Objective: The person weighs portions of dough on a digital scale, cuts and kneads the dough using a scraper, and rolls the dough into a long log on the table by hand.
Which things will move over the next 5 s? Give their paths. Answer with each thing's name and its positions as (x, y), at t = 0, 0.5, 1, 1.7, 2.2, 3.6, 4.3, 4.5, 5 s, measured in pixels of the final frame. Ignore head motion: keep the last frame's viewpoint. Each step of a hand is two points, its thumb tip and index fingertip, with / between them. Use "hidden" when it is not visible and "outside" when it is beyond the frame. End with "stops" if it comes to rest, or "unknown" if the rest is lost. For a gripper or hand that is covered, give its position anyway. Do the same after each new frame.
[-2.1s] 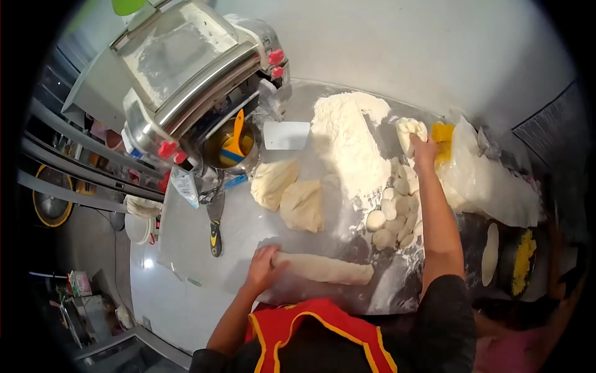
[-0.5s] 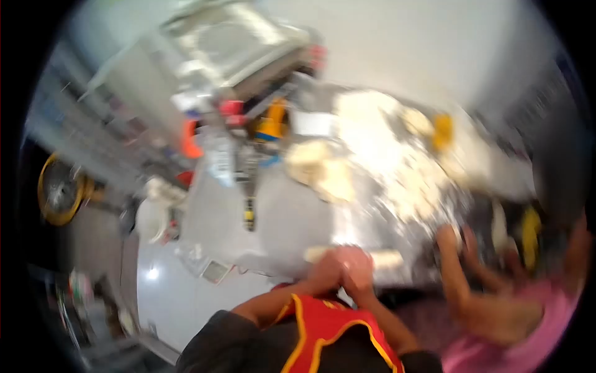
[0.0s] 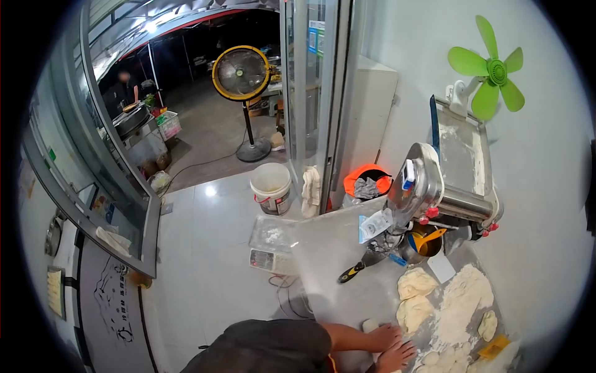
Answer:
long dough log: (384, 343) (371, 364) (381, 360) (387, 362) (373, 367) (383, 358) (373, 362) (390, 352) (385, 352)
large squarish dough lump: (414, 314) (414, 314) (414, 314) (414, 314) (414, 314) (445, 270) stops
left hand: (394, 345)/(395, 342) (371, 364)/(374, 361) (393, 350)/(391, 346) (399, 359)/(405, 353) (370, 372)/(376, 367) (443, 288)/(454, 281) (360, 359)/(376, 351) (405, 335)/(416, 324) (385, 335)/(398, 321)
right hand: (394, 345)/(407, 343) (369, 363)/(381, 360) (394, 354)/(405, 353) (402, 372)/(415, 371) outside (392, 367)/(404, 364) (363, 362)/(384, 357) (406, 343)/(421, 341) (390, 347)/(406, 343)

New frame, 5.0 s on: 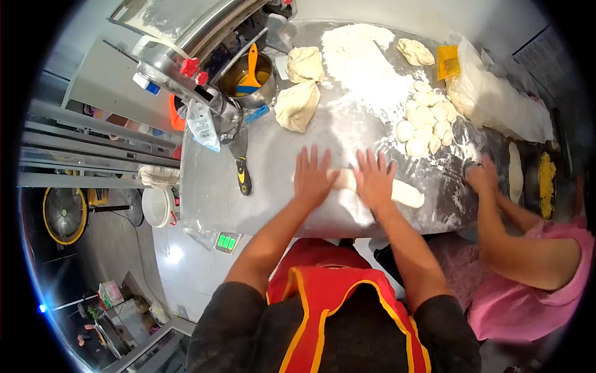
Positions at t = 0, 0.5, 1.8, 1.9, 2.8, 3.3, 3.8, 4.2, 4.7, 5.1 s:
long dough log: (359, 182) (353, 198) (343, 157) (341, 166) (339, 185) (340, 201) (337, 190) (333, 190) (335, 190) (346, 188)
left hand: (336, 172)/(327, 149) (330, 205)/(331, 185) (351, 142)/(341, 117) (344, 170)/(339, 146) (340, 190)/(338, 168) (336, 222)/(339, 198) (332, 199)/(328, 177) (327, 197)/(324, 179) (338, 146)/(329, 127) (386, 154)/(381, 134)
right hand: (355, 173)/(362, 153) (357, 213)/(357, 187) (368, 135)/(379, 117) (369, 166)/(376, 146) (342, 188)/(350, 164) (354, 223)/(354, 197) (358, 167)/(365, 144) (338, 161)/(335, 140) (348, 176)/(344, 160) (395, 158)/(396, 141)

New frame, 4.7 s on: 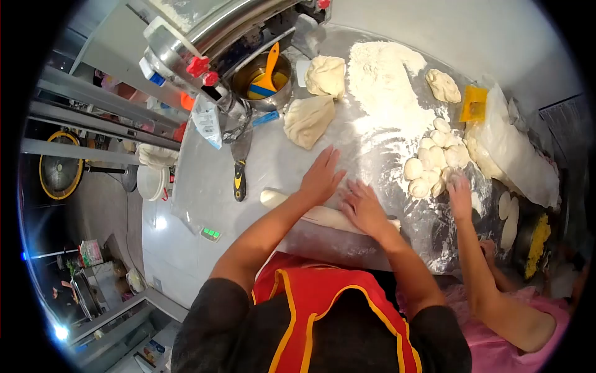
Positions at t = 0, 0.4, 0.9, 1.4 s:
long dough log: (329, 217) (339, 219) (332, 218) (338, 180)
left hand: (342, 173)/(337, 151) (388, 190)/(388, 168) (322, 221)/(318, 198) (343, 173)/(343, 149)
right hand: (344, 206)/(344, 188) (396, 200)/(401, 183) (364, 230)/(373, 211) (370, 174)/(381, 156)

